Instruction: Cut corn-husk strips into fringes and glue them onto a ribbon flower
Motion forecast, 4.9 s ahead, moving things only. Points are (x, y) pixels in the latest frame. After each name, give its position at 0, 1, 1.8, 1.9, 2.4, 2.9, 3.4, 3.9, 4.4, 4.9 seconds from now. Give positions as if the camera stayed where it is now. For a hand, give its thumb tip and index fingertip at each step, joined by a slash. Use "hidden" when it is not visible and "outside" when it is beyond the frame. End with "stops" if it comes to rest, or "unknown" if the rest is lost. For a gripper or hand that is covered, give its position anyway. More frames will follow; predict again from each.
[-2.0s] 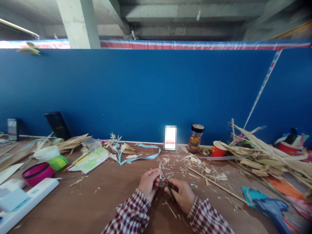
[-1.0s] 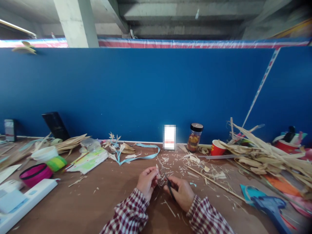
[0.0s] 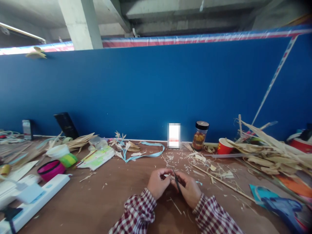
left hand: (171, 176)/(174, 172) (169, 175)/(171, 170) (169, 170)/(170, 168) (170, 170)/(170, 169) (169, 169)/(169, 168) (169, 169)/(168, 169) (168, 168)/(168, 169) stops
right hand: (173, 180)/(170, 173) (174, 178)/(172, 172) (174, 180)/(171, 174) (174, 180)/(171, 174) (173, 181)/(170, 174) (174, 181)/(170, 173) (172, 183)/(169, 175) (171, 186)/(169, 180) stops

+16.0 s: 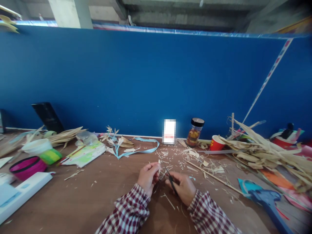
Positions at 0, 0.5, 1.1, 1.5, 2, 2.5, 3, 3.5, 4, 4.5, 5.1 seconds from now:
small corn-husk strip: (159, 166) (161, 166) (147, 153) (138, 148) (137, 149) (137, 149) (137, 149) (137, 149) hidden hidden hidden
small corn-husk strip: hidden hidden hidden hidden hidden hidden (125, 146) (128, 143) (158, 162) (157, 165) (160, 171)
left hand: (161, 164)/(160, 165) (162, 165)/(161, 165) (148, 155)/(148, 154) (138, 148)/(138, 148) (129, 148)/(131, 148) (130, 149)/(131, 149) (130, 147)/(129, 148) (132, 144)/(133, 144) (160, 164)/(157, 162) (159, 164)/(157, 164) (161, 166)/(160, 166)

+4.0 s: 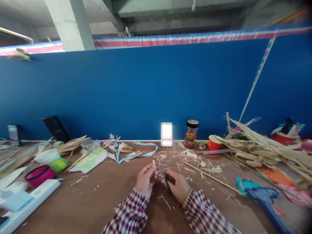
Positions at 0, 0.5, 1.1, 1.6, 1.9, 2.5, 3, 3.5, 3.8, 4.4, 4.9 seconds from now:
small corn-husk strip: (155, 165) (154, 167) (157, 173) (157, 173) (157, 173) (156, 173) (156, 172) (155, 171) (156, 174) (156, 169) (157, 172)
left hand: (156, 166)/(154, 165) (154, 166)/(154, 167) (157, 169)/(156, 169) (158, 169)/(157, 169) (158, 169)/(157, 169) (157, 168)/(156, 168) (156, 169)/(156, 169) (156, 168)/(156, 170) (156, 170)/(155, 172) (157, 169)/(156, 166) (157, 169)/(156, 168)

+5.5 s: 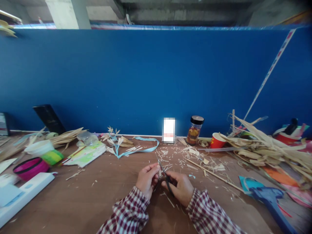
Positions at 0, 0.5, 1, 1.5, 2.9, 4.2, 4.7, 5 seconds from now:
black scissors: (166, 178) (166, 179) (167, 179) (167, 179) (169, 177) (169, 178) (170, 176) (172, 174)
left hand: (160, 165)/(159, 165) (160, 166)/(159, 165) (160, 166)/(159, 165) (160, 166)/(159, 165) (159, 166)/(158, 164) (164, 169)/(160, 162) (165, 174)/(168, 169) (161, 168)/(162, 165)
right hand: (164, 183)/(161, 179) (164, 182)/(161, 178) (165, 182)/(161, 178) (166, 181)/(162, 181) (166, 179)/(162, 174) (165, 179)/(162, 173) (166, 178)/(164, 171) (168, 175)/(166, 169)

